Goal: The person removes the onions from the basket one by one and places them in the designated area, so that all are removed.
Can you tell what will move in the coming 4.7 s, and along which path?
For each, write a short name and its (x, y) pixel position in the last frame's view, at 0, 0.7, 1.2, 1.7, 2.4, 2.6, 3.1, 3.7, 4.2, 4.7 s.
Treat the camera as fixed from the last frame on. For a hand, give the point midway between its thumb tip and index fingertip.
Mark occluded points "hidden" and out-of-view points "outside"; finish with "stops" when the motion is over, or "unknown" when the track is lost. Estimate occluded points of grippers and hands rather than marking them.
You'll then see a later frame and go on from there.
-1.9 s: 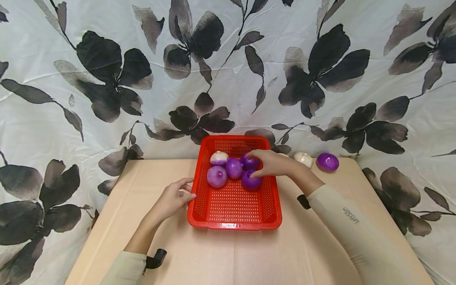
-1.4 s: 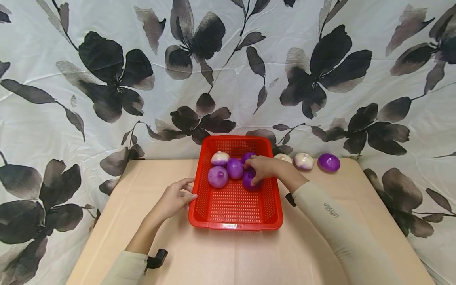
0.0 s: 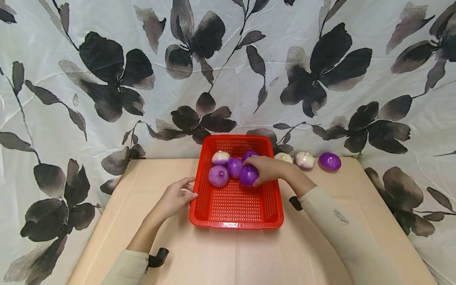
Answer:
purple onion: (249, 176) (271, 160) (295, 164) (292, 179) (289, 183) stops
right hand: (247, 177) (268, 161) (293, 165) (291, 179) (288, 185) (288, 185) (287, 185) (287, 185) (294, 178) (285, 159)

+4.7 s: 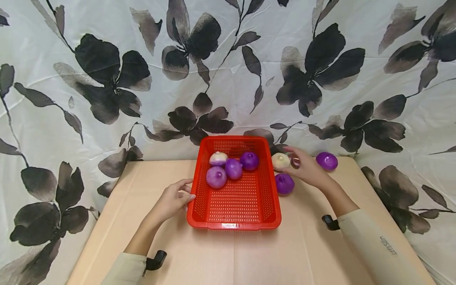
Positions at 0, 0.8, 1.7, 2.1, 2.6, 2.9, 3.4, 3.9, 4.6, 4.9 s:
purple onion: (234, 169) (234, 169) (234, 169) (233, 167) (232, 168) (232, 168) (233, 166) (240, 152) (268, 147) (288, 154)
right hand: (282, 159) (245, 146) (230, 160) (229, 164) (227, 169) (227, 169) (227, 165) (232, 153) (264, 147) (284, 153)

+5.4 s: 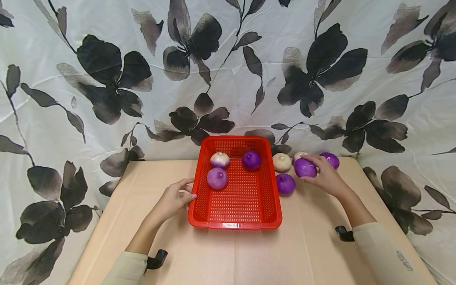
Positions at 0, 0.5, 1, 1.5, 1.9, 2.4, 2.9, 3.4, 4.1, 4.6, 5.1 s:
purple onion: (306, 169) (309, 180) (309, 182) stops
right hand: (302, 168) (305, 179) (306, 180) (305, 181) (305, 181) (310, 177) (290, 159) (258, 152) (227, 161) (219, 171) (215, 176)

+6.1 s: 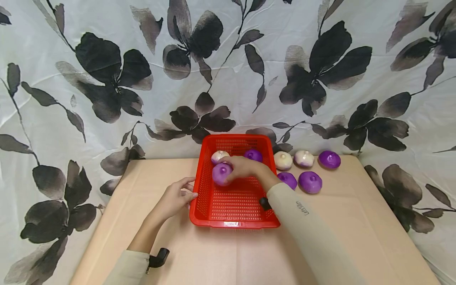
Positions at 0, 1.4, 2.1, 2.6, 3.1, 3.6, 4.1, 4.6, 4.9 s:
light purple onion: (222, 174) (291, 161) (331, 171) (337, 180) stops
right hand: (219, 173) (291, 160) (334, 168) (340, 176) (342, 179) stops

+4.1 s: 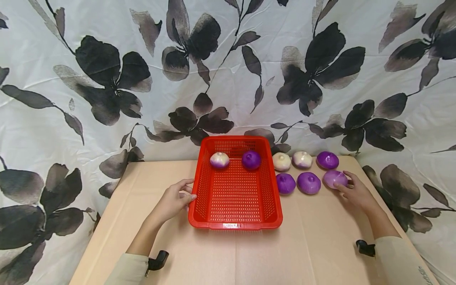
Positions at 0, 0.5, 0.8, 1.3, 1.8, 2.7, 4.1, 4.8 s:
right hand: (341, 178) (342, 178) (343, 180) (347, 177) (319, 151) (254, 143) (243, 157) (240, 160)

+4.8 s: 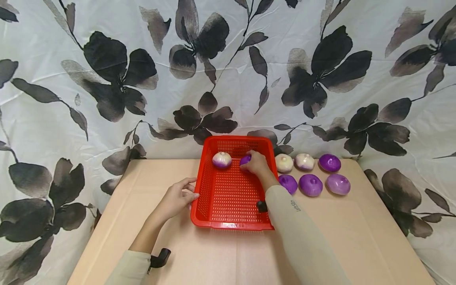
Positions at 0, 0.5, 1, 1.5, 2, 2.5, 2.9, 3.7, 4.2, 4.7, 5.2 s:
dark purple onion: (249, 162) (248, 162) (249, 159) (253, 147) (279, 148) (299, 168) (301, 189) (295, 211) stops
right hand: (243, 161) (242, 162) (242, 155) (246, 145) (271, 146) (292, 166) (294, 187) (289, 213) stops

